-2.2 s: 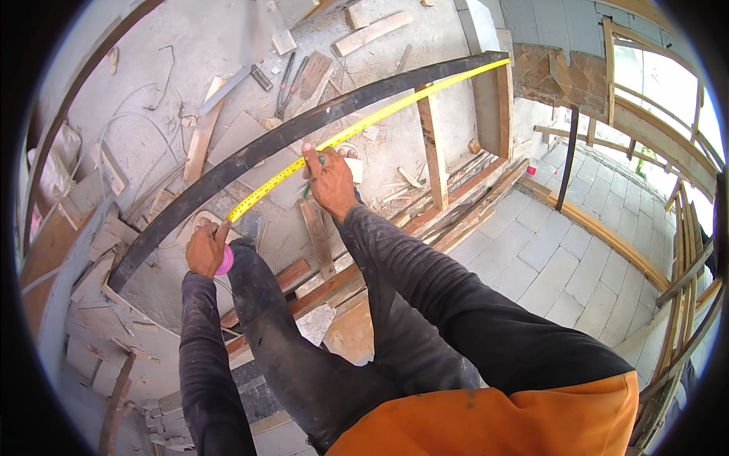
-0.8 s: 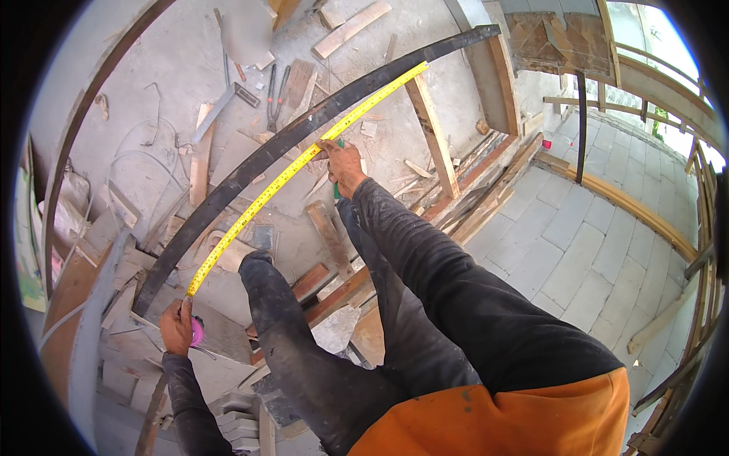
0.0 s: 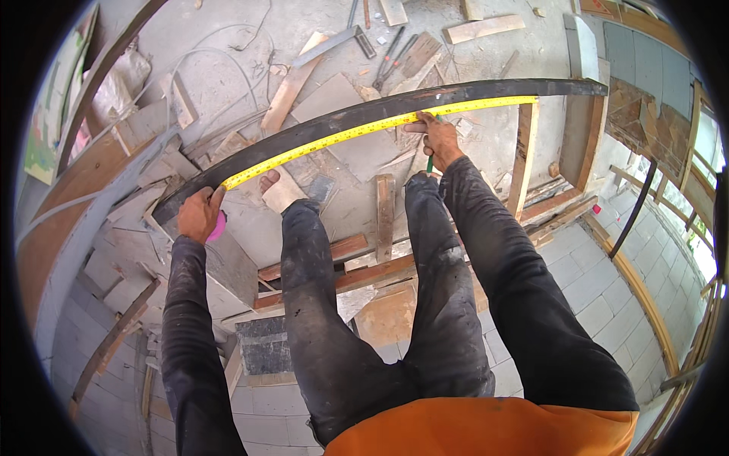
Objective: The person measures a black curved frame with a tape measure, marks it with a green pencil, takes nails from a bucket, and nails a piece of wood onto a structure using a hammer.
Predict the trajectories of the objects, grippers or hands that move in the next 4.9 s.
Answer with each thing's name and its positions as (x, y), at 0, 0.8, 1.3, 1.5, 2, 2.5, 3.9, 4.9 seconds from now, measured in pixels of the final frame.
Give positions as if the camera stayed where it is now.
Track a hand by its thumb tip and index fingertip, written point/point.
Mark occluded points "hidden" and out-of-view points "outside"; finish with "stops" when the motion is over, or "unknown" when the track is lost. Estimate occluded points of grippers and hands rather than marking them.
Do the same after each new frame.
pink tape measure: (215, 225) (217, 223) (296, 291) (332, 333) (391, 365) (497, 378) hidden hidden
green pencil: (432, 154) (433, 151) (386, 261) (377, 308) (422, 293) (471, 407) hidden hidden
left hand: (221, 189)/(211, 203) (225, 187)/(217, 200) (320, 260)/(307, 245) (344, 286)/(334, 267) (419, 327)/(405, 303) (537, 340)/(517, 312) (605, 234)/(579, 211) (572, 225)/(544, 214)
right hand: (420, 114)/(414, 116) (423, 113)/(418, 115) (365, 225)/(360, 225) (351, 274)/(347, 276) (401, 306)/(390, 298) (529, 373)/(491, 333) (552, 353)/(547, 331) (519, 323)/(511, 319)

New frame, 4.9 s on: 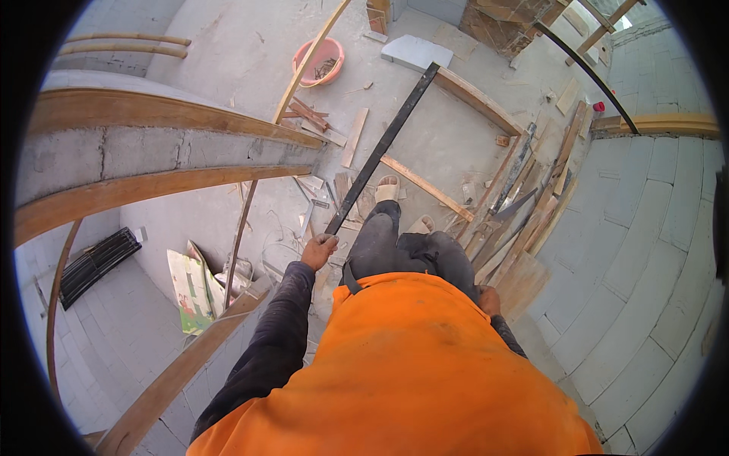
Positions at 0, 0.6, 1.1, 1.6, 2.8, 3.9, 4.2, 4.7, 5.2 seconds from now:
pink tape measure: hidden (500, 306) (491, 181) (332, 145) stops
green pencil: hidden (554, 331) (521, 212) (351, 149) (340, 159) stops
pink bucket with yellow handle: (319, 63) (319, 63) (319, 63) (319, 63) (320, 63) (393, 85) (399, 88) (416, 101) (413, 103)
left hand: (336, 239)/(336, 242) (334, 278)/(336, 279) (328, 227)/(330, 230) (377, 224)/(367, 217) (306, 93)/(291, 75) (370, 121)/(372, 124) (380, 145)/(381, 139) (395, 152)/(395, 144) (394, 154)/(392, 145)
right hand: (475, 290)/(475, 290) (532, 334)/(535, 332) (493, 221)/(500, 222) (346, 156)/(351, 158) (326, 79)/(339, 83) (437, 135)/(438, 136) (452, 125)/(464, 120) (421, 128)/(419, 116) (428, 127)/(432, 115)

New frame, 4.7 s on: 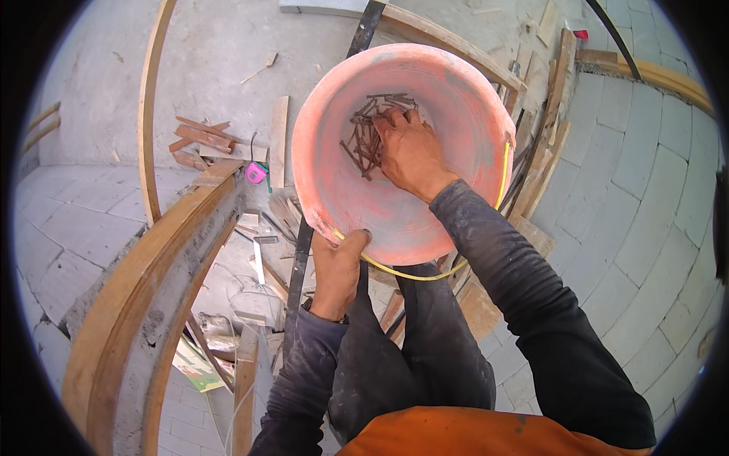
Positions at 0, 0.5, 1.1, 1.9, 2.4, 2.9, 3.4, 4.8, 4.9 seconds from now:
pink bucket with yellow handle: (401, 152) (396, 163) (410, 164) (430, 167) (430, 180) (419, 176) (432, 190) (458, 188) (456, 191)
handful of rusty nails: hidden hidden (408, 123) (417, 112) (406, 129) (484, 161) hidden (430, 123) (437, 112)
left hand: (364, 233)/(356, 208) (362, 237)/(351, 211) (370, 237)/(357, 211) (387, 237)/(377, 215) (388, 241)/(380, 218) (373, 238)/(359, 211) (386, 240)/(375, 216) (402, 243)/(390, 218) (400, 242)/(390, 221)
right hand: (391, 146)/(381, 120) (404, 141)/(405, 111) (409, 125)/(410, 115) (416, 115)/(419, 102) (403, 127)/(397, 125) (502, 155)/(472, 152) (433, 136)/(424, 127) (418, 130)/(420, 127) (422, 121)/(418, 121)

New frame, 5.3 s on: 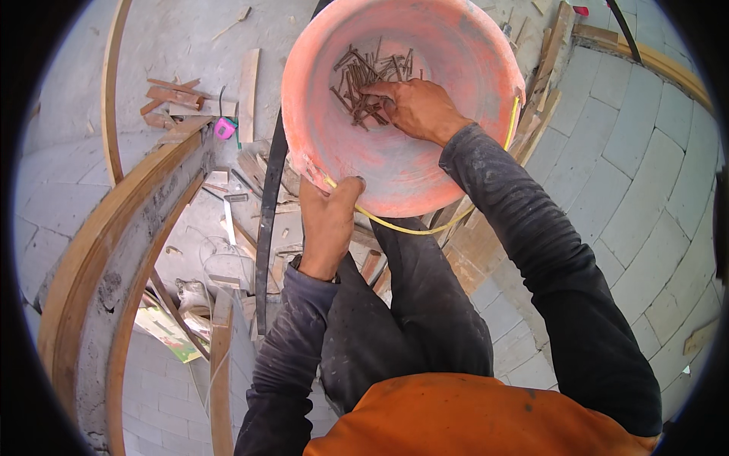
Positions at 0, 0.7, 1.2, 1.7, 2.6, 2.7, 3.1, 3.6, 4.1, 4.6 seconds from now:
handful of rusty nails: hidden hidden (405, 69) (398, 70) (398, 70) (397, 70) (390, 86) (396, 76) (391, 98) (377, 97)
left hand: (357, 180)/(347, 155) (364, 181)/(352, 151) (358, 184)/(341, 150) (353, 179)/(342, 154) (355, 177)/(338, 143) (354, 176)/(340, 146) (353, 177)/(342, 153) (361, 172)/(351, 148) (358, 170)/(344, 142) (362, 165)/(352, 141)
right hand: (388, 105)/(376, 96) (367, 69)/(368, 63) (399, 50)/(396, 55) (414, 46)/(378, 48) (395, 76)/(393, 64) (392, 74)/(389, 63) (390, 82)/(387, 77) (385, 81)/(388, 76) (392, 102)/(390, 99) (374, 101)/(359, 93)

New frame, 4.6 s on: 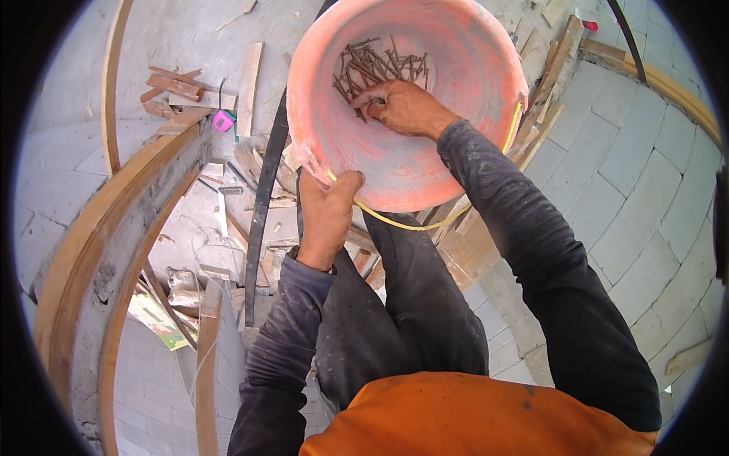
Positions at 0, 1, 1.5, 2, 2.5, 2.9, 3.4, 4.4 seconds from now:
pink bucket with yellow handle: (406, 103) (398, 106) (395, 101) (405, 99) (404, 102) (405, 100) (403, 68) (173, 94)
handful of rusty nails: (376, 104) hidden hidden hidden (403, 123) (402, 126) hidden hidden
left hand: (355, 174)/(347, 149) (355, 179)/(344, 154) (352, 175)/(342, 152) (357, 174)/(344, 147) (357, 180)/(344, 152) (357, 180)/(344, 152) (318, 193)/(315, 178) (188, 210)/(180, 194)
right hand: (372, 107)/(358, 98) (386, 113)/(377, 97) (394, 92)/(398, 67) (378, 124)/(381, 99) (407, 115)/(397, 113) (407, 116)/(394, 111) (485, 196)/(456, 206) (500, 236)/(491, 231)

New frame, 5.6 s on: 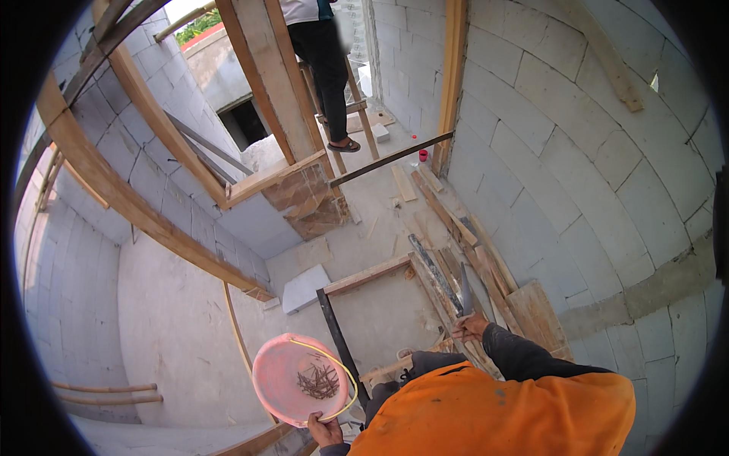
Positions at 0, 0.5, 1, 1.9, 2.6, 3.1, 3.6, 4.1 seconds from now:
pink bucket with yellow handle: (301, 381) (299, 384) (296, 385) (301, 390) (302, 388) (308, 389) (311, 383) (318, 397)
left hand: (318, 413)/(317, 408) (319, 415)/(320, 415) (325, 416)/(320, 412) (326, 420)/(324, 417) (333, 417)/(326, 415) (336, 414)/(330, 413) (328, 408)/(333, 407) (338, 422)/(340, 419)
right hand: (459, 321)/(455, 324) (458, 319)/(454, 324) (462, 322)/(458, 325) (464, 322)/(461, 324) (468, 318)/(463, 326) (482, 299)/(477, 300) (460, 318)/(455, 322) (458, 314)/(451, 315)

